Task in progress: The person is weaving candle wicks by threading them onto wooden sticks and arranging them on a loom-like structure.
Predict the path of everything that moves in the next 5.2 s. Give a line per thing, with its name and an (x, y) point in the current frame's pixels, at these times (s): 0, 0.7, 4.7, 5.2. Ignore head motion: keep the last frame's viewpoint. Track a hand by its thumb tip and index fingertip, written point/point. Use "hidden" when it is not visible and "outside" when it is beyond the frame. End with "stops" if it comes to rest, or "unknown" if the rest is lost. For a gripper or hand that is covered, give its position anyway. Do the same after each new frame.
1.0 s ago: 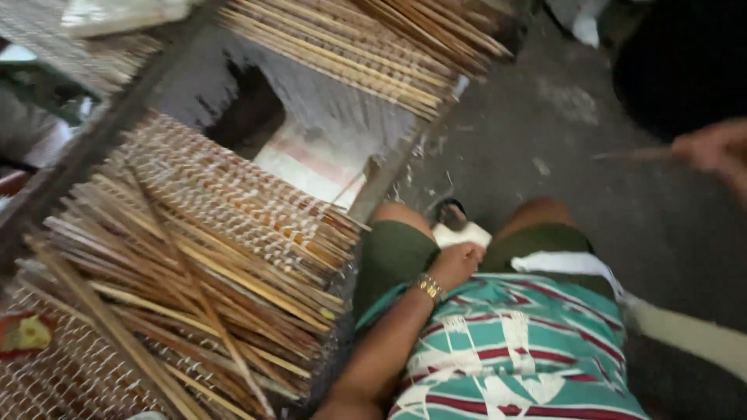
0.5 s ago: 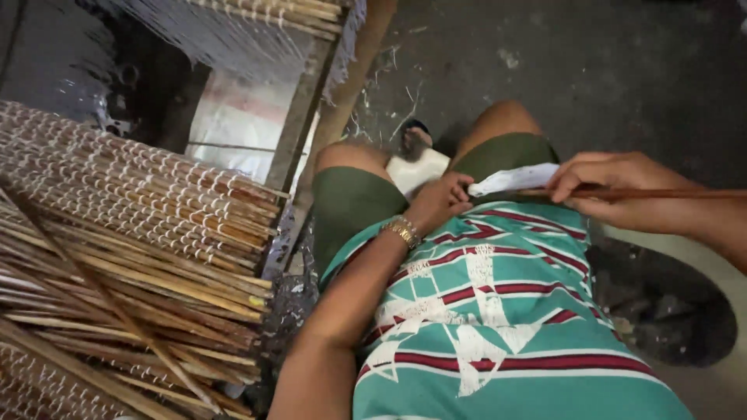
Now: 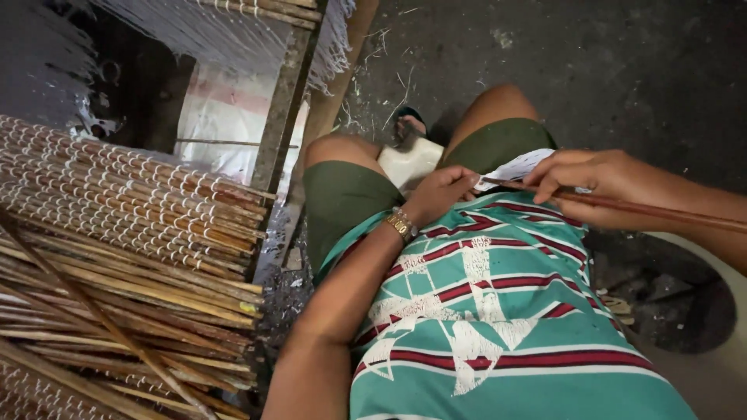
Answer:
long reddish-brown wooden stick: (636, 208) (636, 221) (692, 34) outside
small bunch of white wicks: (516, 169) (515, 168) (576, 162) (634, 230)
right hand: (555, 203)/(535, 209) (550, 203)/(530, 214) (528, 190)/(520, 196) (589, 235)/(583, 181)

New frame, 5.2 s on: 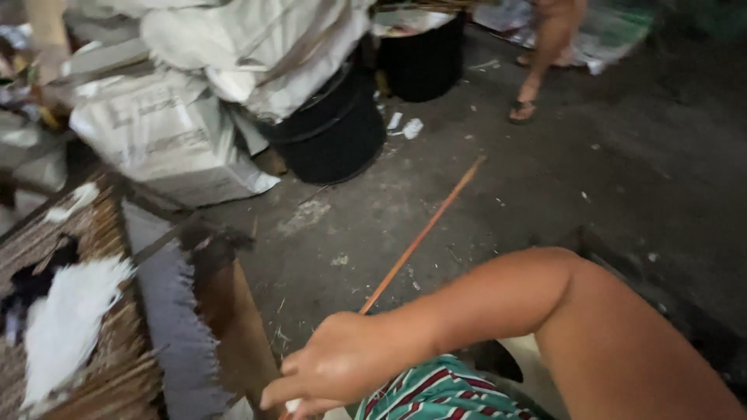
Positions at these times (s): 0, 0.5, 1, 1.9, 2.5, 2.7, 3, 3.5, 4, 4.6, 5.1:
long reddish-brown wooden stick: (379, 292) (275, 349) (233, 363) (194, 402) (224, 358) (223, 374) (223, 377) (233, 373) (226, 347) (223, 351) (252, 299)
small bunch of white wicks: (292, 406) (278, 411) (263, 416) (266, 389) (252, 394) (264, 385) (271, 400) (272, 402) (255, 391) (254, 390) (257, 386)
right hand: (298, 419)/(269, 401) (244, 377)/(240, 368) (195, 414)/(200, 395) (213, 382)/(216, 376) (237, 349)/(240, 345) (230, 353)/(233, 356) (236, 350)/(232, 356) (242, 363)/(231, 364) (225, 360)/(207, 362) (239, 344)/(217, 349) (275, 288)/(262, 283)

